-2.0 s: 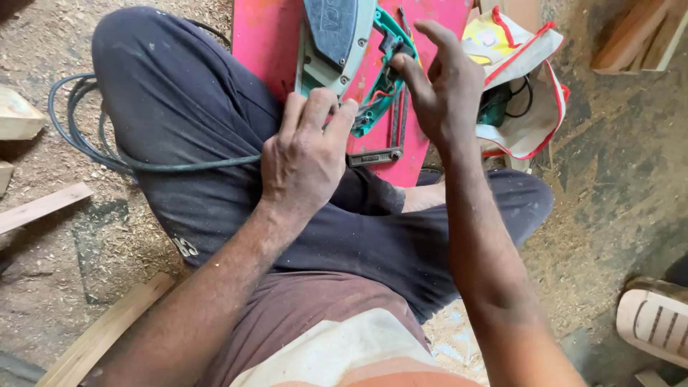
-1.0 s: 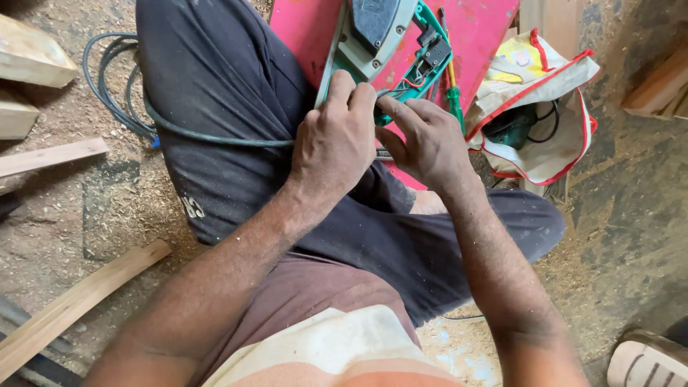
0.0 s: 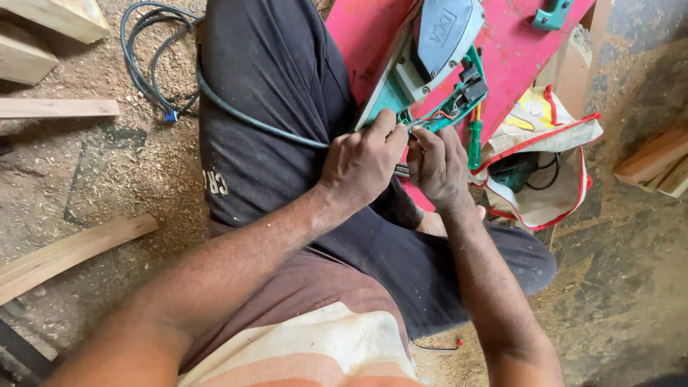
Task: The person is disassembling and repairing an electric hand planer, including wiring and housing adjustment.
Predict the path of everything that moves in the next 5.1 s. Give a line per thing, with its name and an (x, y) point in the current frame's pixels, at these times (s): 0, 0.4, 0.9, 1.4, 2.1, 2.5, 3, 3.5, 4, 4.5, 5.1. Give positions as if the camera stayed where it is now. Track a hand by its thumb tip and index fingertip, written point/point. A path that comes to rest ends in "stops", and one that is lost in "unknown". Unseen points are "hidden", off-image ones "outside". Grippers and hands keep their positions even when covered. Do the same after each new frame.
green and grey electric hand planer: (432, 59) (434, 60) (432, 59) (431, 66) (417, 57) stops
dark grey power cord: (253, 123) (251, 123) (248, 125) (250, 124) (241, 122) (236, 122) stops
left hand: (401, 138)/(393, 141) (394, 141)/(407, 129) (395, 139)/(405, 130) (391, 138)/(401, 129) (399, 139)/(394, 125) (394, 134)/(389, 116) (389, 130)/(386, 115) (391, 127)/(384, 120) stops
right hand: (415, 140)/(418, 128) (414, 139)/(418, 127) (410, 135)/(416, 127) (403, 144)/(429, 130) (421, 130)/(425, 127) (407, 130)/(418, 130) (405, 130)/(419, 117) (404, 130)/(419, 128) (406, 135)/(410, 120) (406, 130)/(410, 121) (406, 129)/(415, 127)

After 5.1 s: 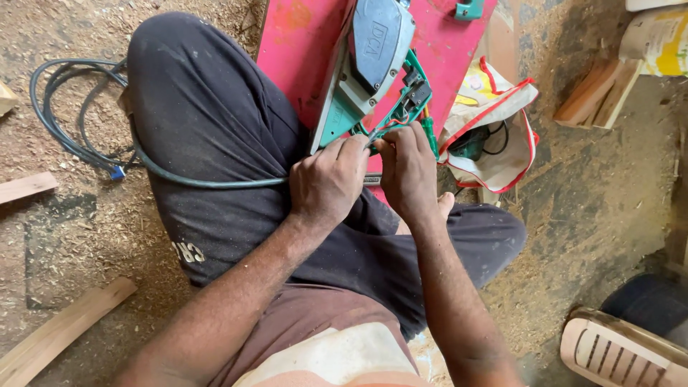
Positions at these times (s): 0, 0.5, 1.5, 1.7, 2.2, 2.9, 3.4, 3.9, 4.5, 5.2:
green and grey electric hand planer: (373, 71) (375, 64) (384, 56) (384, 56) (378, 57) (368, 68) (367, 49) (369, 55) (363, 70) (367, 66)
dark grey power cord: (204, 184) (206, 183) (215, 170) (224, 161) (253, 129) (294, 124) (310, 125) (280, 131) (262, 149) (262, 152)
left hand: (365, 148)/(360, 142) (370, 149)/(362, 139) (380, 146)/(379, 131) (379, 146)/(379, 131) (406, 137)/(411, 108) (413, 128)/(426, 100) (412, 124)/(417, 92) (393, 135)/(403, 117) (399, 139)/(404, 111) (399, 142)/(403, 113)
right hand: (379, 141)/(388, 139) (403, 143)/(400, 134) (402, 140)/(407, 135) (436, 98)/(449, 72) (430, 91)/(442, 89) (424, 104)/(413, 99) (438, 89)/(414, 94) (424, 102)/(424, 78) (402, 131)/(420, 102) (406, 120)/(400, 108)

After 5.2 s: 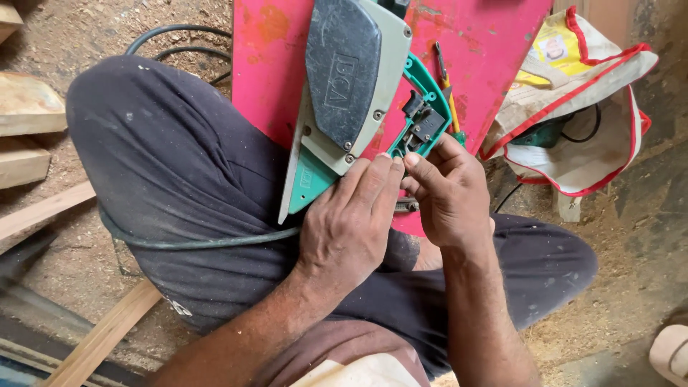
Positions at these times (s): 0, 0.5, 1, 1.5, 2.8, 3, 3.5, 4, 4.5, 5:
green and grey electric hand planer: (349, 91) (358, 97) (355, 104) (348, 104) (391, 61) (386, 51) (398, 52) (396, 44) stops
dark grey power cord: (199, 245) (170, 249) (164, 255) (167, 250) (155, 93) (162, 83) (158, 76) (158, 68) (168, 73) (162, 65)
left hand: (388, 197)/(394, 159) (329, 236)/(338, 207) (336, 239)/(345, 205) (333, 225)/(341, 202) (330, 150)/(311, 156) (327, 141)/(299, 137) (338, 143)/(322, 141) (344, 127)/(324, 102) (344, 125)/(323, 106) (347, 127)/(326, 98)
right hand: (411, 154)/(408, 132) (402, 159)/(406, 138) (438, 120)/(426, 107) (423, 127)/(437, 101) (431, 130)/(441, 128) (435, 132)/(432, 131) (440, 129)/(442, 132) (432, 126)/(433, 120) (380, 124)/(438, 118) (444, 121)/(468, 113)

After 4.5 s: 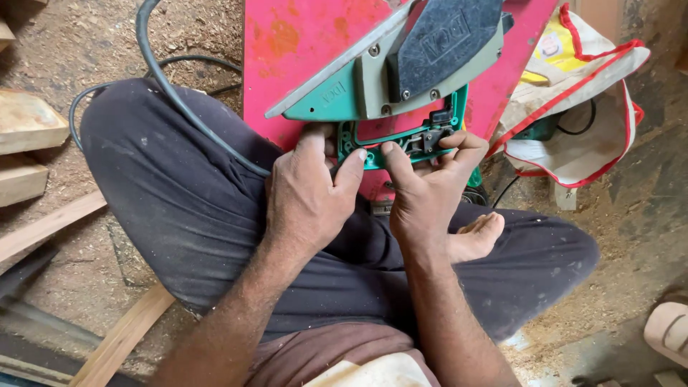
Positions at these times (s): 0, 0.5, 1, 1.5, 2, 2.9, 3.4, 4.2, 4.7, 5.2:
green and grey electric hand planer: (406, 73) (406, 74) (412, 71) (414, 70) (414, 70) (421, 69) (424, 74) (422, 58) (418, 62) (420, 55)
dark grey power cord: (193, 116) (187, 109) (193, 109) (187, 108) (182, 102) (190, 108) (192, 101) (227, 56) (211, 80) (206, 81)
left hand: (359, 153)/(338, 134) (362, 153)/(339, 125) (354, 154)/(338, 126) (355, 160)/(338, 122) (344, 171)/(326, 178) (358, 152)/(337, 138) (362, 146)/(338, 141) (369, 130)/(352, 132) (362, 137)/(351, 135) (362, 136)/(349, 137)
right hand: (391, 146)/(445, 139) (451, 142)/(473, 131) (449, 137)/(474, 126) (389, 146)/(442, 116) (385, 147)/(436, 119) (392, 145)/(439, 132) (391, 143)/(441, 137) (451, 132)/(473, 123) (401, 138)/(457, 106) (419, 138)/(460, 101)

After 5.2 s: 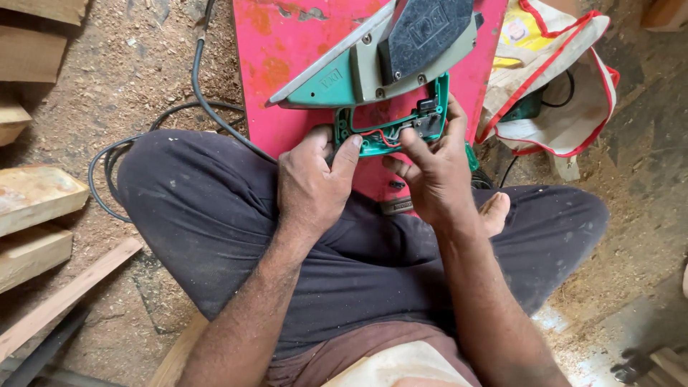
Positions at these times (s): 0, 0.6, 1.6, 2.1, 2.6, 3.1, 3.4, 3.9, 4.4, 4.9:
green and grey electric hand planer: (392, 59) (395, 62) (390, 59) (393, 57) (380, 61) (378, 71) (378, 64) (385, 58) (393, 51) (393, 55)
dark grey power cord: (215, 116) (217, 113) (216, 117) (216, 114) (211, 130) (217, 142) (215, 137) (214, 132) (205, 123) (201, 128)
small black cord clamp: (396, 185) (396, 185) (396, 185) (396, 185) (396, 185) (396, 185) (388, 170) (371, 136) (370, 130) (363, 135)
right hand: (407, 130)/(436, 91) (439, 121)/(433, 107) (390, 167)/(377, 139) (422, 158)/(383, 132) (418, 142)/(382, 132) (442, 163)/(431, 146) (396, 199)/(391, 189) (376, 146)/(379, 133) (363, 148)/(367, 126) (353, 151)/(358, 128)

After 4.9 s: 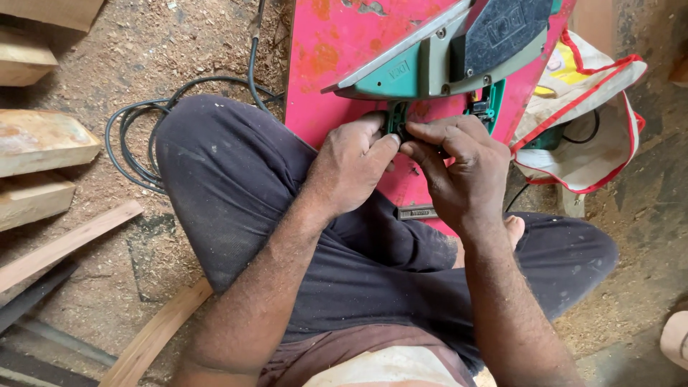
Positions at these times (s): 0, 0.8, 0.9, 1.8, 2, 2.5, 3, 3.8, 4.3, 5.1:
small black cord clamp: (406, 133) (459, 134) (457, 133) (443, 140) (440, 144) (423, 137) (409, 139) hidden hidden hidden
small dark screw: (415, 171) (415, 171) (415, 171) (415, 171) (415, 171) (415, 171) hidden hidden (436, 163) (416, 142)
left hand: (394, 136)/(395, 140) (392, 136)/(384, 149) (393, 135)/(384, 149) (391, 135)/(382, 149) (392, 136)/(383, 150) (392, 137)/(386, 147) (397, 133)/(389, 146) (406, 130)/(388, 146) stops
right hand: (402, 146)/(413, 123) (481, 132)/(462, 136) (478, 132)/(460, 137) (448, 154)/(458, 134) (438, 155)/(454, 137) (426, 147)/(435, 134) (402, 146)/(416, 139) (423, 183)/(428, 167) (440, 173)/(451, 153) (413, 147)/(425, 143)

